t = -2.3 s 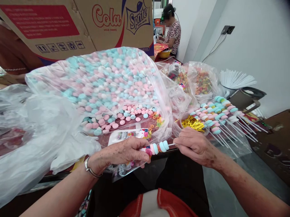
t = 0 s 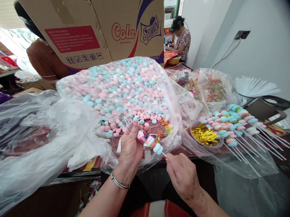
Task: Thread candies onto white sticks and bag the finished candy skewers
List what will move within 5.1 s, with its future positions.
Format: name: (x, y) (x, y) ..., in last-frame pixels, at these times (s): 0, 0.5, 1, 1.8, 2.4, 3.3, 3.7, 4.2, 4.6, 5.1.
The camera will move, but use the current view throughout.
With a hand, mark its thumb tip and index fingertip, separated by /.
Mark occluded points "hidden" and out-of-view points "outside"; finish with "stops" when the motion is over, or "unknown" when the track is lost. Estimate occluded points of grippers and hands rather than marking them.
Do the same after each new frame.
pastel candy skewer: (151, 142) (152, 140) (151, 141) (150, 143) (148, 143) (148, 143) (146, 146) (145, 150) (149, 145) (151, 141)
clear printed candy wrapper: (135, 130) (135, 129) (137, 125) (137, 129) (139, 130) (138, 134) (138, 137) (140, 138) (141, 136) (143, 132)
left hand: (139, 123)/(139, 123) (141, 123)/(140, 125) (144, 125)/(146, 127) (141, 121)/(141, 125) (147, 127)/(148, 129) (141, 125)/(143, 131) (138, 127)/(140, 131) (137, 127)/(142, 132) (141, 126)/(144, 132) (138, 127)/(148, 129)
right hand: (170, 162)/(163, 160) (167, 156)/(165, 164) (167, 160)/(161, 165) (168, 166)/(161, 164) (164, 162)/(158, 159) (165, 161)/(160, 157) (162, 164)/(157, 158) (160, 171)/(154, 164) (164, 160)/(161, 170) (164, 160)/(161, 169)

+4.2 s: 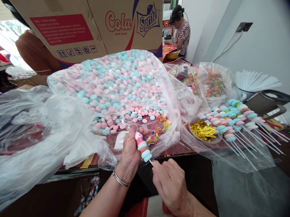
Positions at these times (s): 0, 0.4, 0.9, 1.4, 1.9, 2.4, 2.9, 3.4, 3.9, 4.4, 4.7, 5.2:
pastel candy skewer: (142, 146) (147, 141) (148, 138) (148, 138) (148, 134) (144, 139) (144, 138) (143, 138) (143, 134) (143, 126) (142, 125) (144, 140)
clear printed candy wrapper: (137, 135) (137, 133) (139, 129) (136, 129) (141, 125) (134, 131) (137, 132) (136, 133) (140, 130) (141, 123) (141, 123) (140, 140)
left hand: (134, 123)/(139, 129) (137, 122)/(141, 128) (134, 123)/(145, 126) (135, 122)/(142, 124) (151, 133)/(155, 132) (133, 121)/(138, 123) (143, 123)/(146, 129) (139, 123)/(142, 130) (151, 131)/(151, 135) (159, 139)/(166, 143) (157, 139)/(164, 148) (167, 169)/(172, 179)
right hand: (157, 167)/(152, 161) (162, 157)/(158, 166) (162, 156)/(158, 165) (162, 155)/(159, 161) (161, 150)/(158, 158) (161, 158)/(157, 158) (158, 153)/(155, 161) (159, 151)/(157, 160) (155, 149)/(152, 153) (157, 150)/(151, 152) (159, 150)/(153, 149) (160, 143)/(159, 149)

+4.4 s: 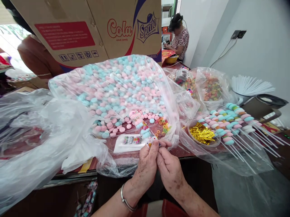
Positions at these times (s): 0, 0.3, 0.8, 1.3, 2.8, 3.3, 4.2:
pastel candy skewer: (143, 129) (142, 128) (144, 144) hidden (166, 159) (161, 159) (154, 162)
clear printed candy wrapper: (141, 127) (141, 126) (140, 143) hidden (165, 161) (160, 162) (154, 163)
gold twist tie: hidden hidden hidden hidden (172, 141) (165, 140) hidden
left hand: (159, 142)/(166, 147) (157, 142)/(164, 152) (167, 173)/(172, 183) unknown
right hand: (157, 154)/(151, 155) (159, 153)/(153, 153) (160, 146)/(159, 152) (163, 159)/(165, 164) (179, 136)/(176, 140) (168, 143)/(169, 150) (166, 153)/(163, 156)

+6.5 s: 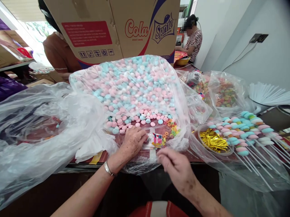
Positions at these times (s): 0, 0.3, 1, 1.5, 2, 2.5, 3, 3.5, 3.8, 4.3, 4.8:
pastel candy skewer: (234, 141) (234, 141) (234, 141) (240, 138) (272, 132) (192, 148) (179, 158) (177, 174) (173, 182) (168, 190) (168, 176)
clear printed candy wrapper: (150, 139) (154, 140) (164, 155) (166, 152) (165, 155) (153, 154) (151, 166) (159, 193) (156, 208) (155, 203) (156, 182)
left hand: (147, 135)/(145, 140) (156, 138)/(153, 138) (170, 151)/(167, 153) (170, 150)/(169, 153) (168, 150)/(169, 154) (159, 151)/(159, 154) (165, 164)/(159, 164) (184, 189)/(183, 180) (190, 203)/(185, 175) outside/(158, 202) (166, 197)/(157, 185)
right hand: (160, 156)/(157, 158) (166, 141)/(163, 140) (180, 146)/(185, 158) (253, 151)/(248, 149) outside/(284, 156) (229, 157)/(220, 152) (213, 155)/(207, 155) (202, 160)/(200, 164) (193, 170)/(199, 175) (191, 175)/(190, 179) (191, 163)/(193, 170)

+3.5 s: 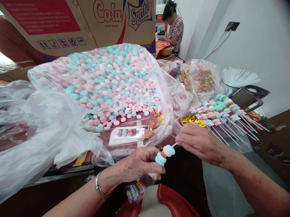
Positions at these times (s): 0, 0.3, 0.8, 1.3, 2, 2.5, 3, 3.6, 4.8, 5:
pastel candy skewer: (160, 159) (157, 167) (154, 175) (154, 163) (153, 160) (158, 142) (142, 139) (143, 138) (142, 134) (138, 137)
clear printed candy wrapper: (143, 180) (141, 193) (143, 189) (142, 171) (144, 164) (136, 148) (126, 130) (127, 128) (136, 127) (133, 133)
left hand: (165, 171)/(165, 164) (171, 182)/(168, 159) (150, 204)/(146, 188) (152, 182)/(144, 174) (150, 177)/(149, 163) (155, 149)/(168, 138) (128, 119)/(131, 118) (133, 118)/(137, 119) (143, 131)/(144, 127) (130, 117)/(131, 117)
right hand: (180, 143)/(180, 147) (174, 153)/(180, 157) (173, 158)/(174, 161) (172, 148)/(174, 153) (172, 149)/(177, 155) (167, 148)/(165, 155) (159, 152)/(158, 161) (161, 152)/(158, 150) (156, 146)/(154, 153) (154, 150)/(153, 155)

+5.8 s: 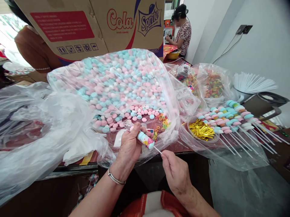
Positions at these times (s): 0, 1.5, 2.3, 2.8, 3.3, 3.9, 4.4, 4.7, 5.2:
pastel candy skewer: (141, 136) (143, 130) (153, 131) hidden hidden (151, 157) (150, 158) (150, 158) (164, 158)
clear printed candy wrapper: (137, 133) (141, 128) (152, 127) (153, 132) (159, 150) (150, 157) (150, 158) (149, 159) (163, 160)
gold twist tie: hidden hidden hidden hidden hidden hidden (194, 123) (197, 116) (191, 123)
left hand: (141, 123)/(142, 126) (158, 137)/(161, 137) (164, 145)/(164, 158) (158, 146)/(164, 141) (159, 153)/(158, 151) (164, 141)/(161, 150) (160, 141)/(157, 149) (158, 141)/(155, 148) (171, 141)/(167, 147)
right hand: (165, 156)/(161, 157) (157, 147)/(153, 150) (155, 142)/(158, 149) (155, 150)/(151, 151) (166, 155)/(166, 158) (201, 127)/(197, 133) (197, 124)/(195, 127) (206, 118)/(200, 118) (197, 128)/(196, 122)

